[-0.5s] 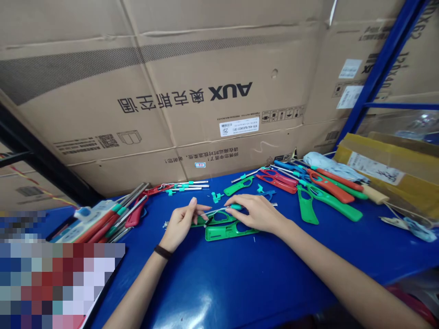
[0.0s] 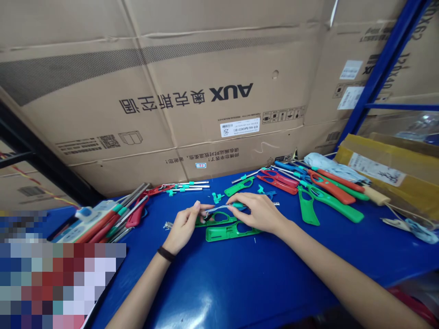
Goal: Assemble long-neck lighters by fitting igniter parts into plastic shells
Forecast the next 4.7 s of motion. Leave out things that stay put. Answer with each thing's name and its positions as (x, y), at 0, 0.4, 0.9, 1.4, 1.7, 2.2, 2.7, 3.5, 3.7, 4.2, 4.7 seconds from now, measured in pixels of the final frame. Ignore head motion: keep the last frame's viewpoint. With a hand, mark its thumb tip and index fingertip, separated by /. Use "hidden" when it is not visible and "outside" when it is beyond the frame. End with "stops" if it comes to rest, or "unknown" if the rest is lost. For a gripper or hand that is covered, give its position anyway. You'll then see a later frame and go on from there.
green plastic lighter shell half: (230, 232) (230, 230) (225, 230) (222, 245) (224, 246) (224, 246) (223, 246) (223, 246) (223, 246) (225, 245) (232, 240)
green plastic lighter shell half: (215, 219) (218, 219) (214, 218) (216, 226) (213, 223) (215, 224) (213, 222) (213, 222) (213, 222) (211, 220) (204, 216)
metal lighter neck with teal collar and wired igniter: (237, 207) (250, 206) (258, 215) (265, 232) (267, 233) (266, 238) (264, 240) (263, 240) (262, 241) (261, 237) (266, 237)
left hand: (201, 202)/(214, 208) (220, 233)/(215, 223) (215, 242)/(216, 232) (217, 263)/(215, 248) (219, 262)/(219, 246) (224, 264)/(222, 240) (222, 260)/(225, 238) (218, 259)/(222, 244) (221, 256)/(227, 237) (224, 256)/(231, 241) (226, 249)/(236, 234)
right hand: (231, 207)/(227, 205) (240, 206)/(238, 206) (250, 217)/(248, 217) (257, 232)/(254, 231) (257, 235)/(254, 234) (256, 243)/(257, 243) (253, 241)/(252, 244) (260, 242)/(253, 244) (258, 243)/(250, 246) (254, 241)/(249, 243) (258, 238)/(255, 241)

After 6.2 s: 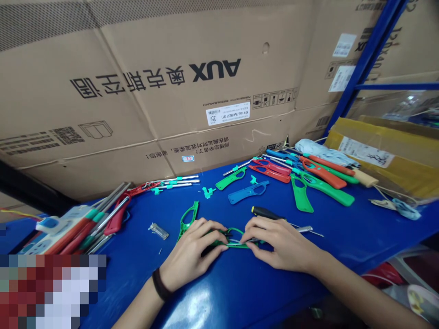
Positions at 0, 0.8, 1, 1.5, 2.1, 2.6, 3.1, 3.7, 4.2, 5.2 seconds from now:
green plastic lighter shell half: (230, 239) (230, 236) (231, 236) (230, 235) (231, 236) (232, 239) (231, 239) (225, 236) (221, 232) (220, 232)
green plastic lighter shell half: (188, 221) (188, 221) (188, 221) (188, 221) (188, 221) (188, 221) (188, 221) (180, 230) (175, 229) (173, 230)
metal lighter neck with teal collar and wired igniter: (261, 239) (262, 237) (262, 238) (260, 239) (259, 240) (258, 242) (257, 242) (257, 239) (252, 232) (246, 232)
left hand: (225, 246)/(228, 247) (224, 247)/(232, 245) (225, 247)/(233, 246) (226, 247)/(235, 246) (230, 246)/(234, 246) (231, 247)/(233, 249) (230, 247)/(233, 249) (225, 249)/(229, 249) (215, 242)/(221, 245) (214, 242)/(220, 245)
right hand: (251, 243)/(243, 245) (252, 241)/(243, 244) (252, 243)/(244, 246) (250, 242)/(243, 244) (248, 241)/(245, 245) (248, 245)/(245, 246) (249, 247)/(246, 252) (250, 246)/(236, 241) (254, 235)/(246, 229) (251, 235)/(242, 233)

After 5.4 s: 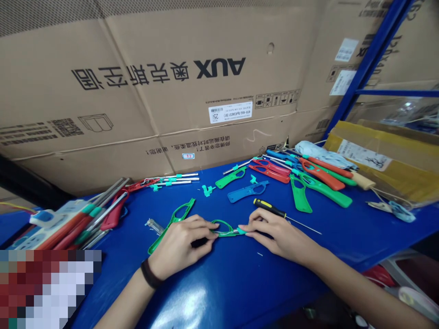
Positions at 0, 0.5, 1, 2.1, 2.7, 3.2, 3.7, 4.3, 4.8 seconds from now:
green plastic lighter shell half: (219, 229) (219, 230) (219, 229) (223, 231) (205, 234) (205, 234) (203, 236) (197, 233) (196, 231)
left hand: (213, 240)/(219, 242) (213, 239)/(219, 241) (213, 239)/(219, 241) (222, 239)/(223, 242) (229, 238)/(240, 229) (227, 238)/(242, 234) (227, 236)/(238, 230) (231, 232)/(232, 231) (230, 232)/(230, 226)
right hand: (250, 233)/(240, 233) (249, 233)/(243, 235) (249, 234)/(248, 229) (251, 236)/(246, 228) (249, 236)/(246, 229) (245, 237)/(244, 233) (244, 234)/(242, 231) (248, 233)/(243, 222) (250, 229)/(245, 225)

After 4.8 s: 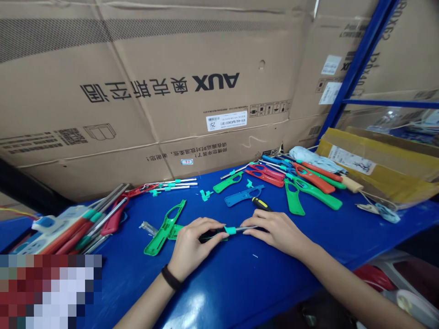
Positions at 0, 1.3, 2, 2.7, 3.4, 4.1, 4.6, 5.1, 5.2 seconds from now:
green plastic lighter shell half: (194, 234) (197, 229) (197, 238) (197, 239) (196, 244) (202, 236) (205, 235) stops
left hand: (227, 235)/(227, 229) (217, 235)/(219, 235) (218, 239)/(221, 234) (219, 240)/(224, 240) (220, 242)/(221, 243) (211, 242)/(218, 232) (213, 240)/(218, 233) (216, 242)/(221, 234) (216, 242)/(221, 234)
right hand: (246, 231)/(242, 228) (245, 233)/(239, 227) (244, 234)/(236, 229) (245, 233)/(238, 233) (245, 234)/(239, 237) (246, 233)/(241, 232) (245, 235)/(239, 233) stops

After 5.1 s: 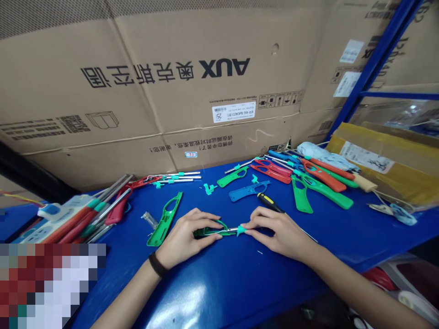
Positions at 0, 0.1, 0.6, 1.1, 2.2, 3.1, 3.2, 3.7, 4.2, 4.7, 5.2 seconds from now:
green plastic lighter shell half: (209, 231) (209, 231) (209, 231) (205, 225) (205, 225) (203, 223) (203, 224) (201, 227) (201, 228) (200, 231) (199, 232)
green plastic lighter shell half: (165, 220) (165, 220) (165, 220) (165, 220) (165, 220) (170, 209) (171, 206) (168, 212) stops
metal lighter neck with teal collar and wired igniter: (242, 230) (242, 230) (242, 230) (243, 229) (231, 221) (227, 224) (225, 225) (223, 228) stops
left hand: (220, 236)/(224, 229) (220, 237)/(224, 229) (220, 235)/(224, 227) (219, 234)/(235, 228) (217, 229)/(223, 218) (206, 224)/(211, 224) (204, 223)/(209, 225) (210, 227)/(208, 229) (211, 229)/(210, 232) (208, 233)/(212, 237) (205, 237)/(213, 238)
right hand: (249, 231)/(244, 230) (249, 232)/(244, 232) (249, 231)/(244, 230) (249, 230)/(247, 229) (235, 224)/(230, 227) (236, 225)/(223, 227) (236, 225)/(224, 227) (236, 226)/(222, 229) (235, 229)/(221, 231) stops

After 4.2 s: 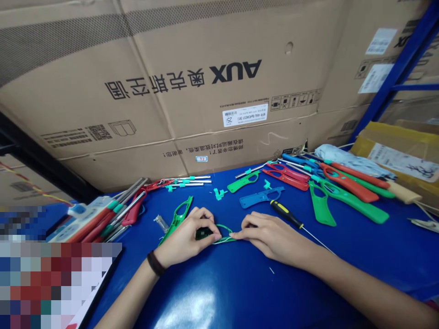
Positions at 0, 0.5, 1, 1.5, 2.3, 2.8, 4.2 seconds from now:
left hand: (221, 236)/(220, 239) (218, 240)/(222, 245) (215, 245)/(223, 246) (214, 240)/(220, 242) (214, 236)/(220, 237) (207, 229)/(211, 226) (215, 238)/(217, 241)

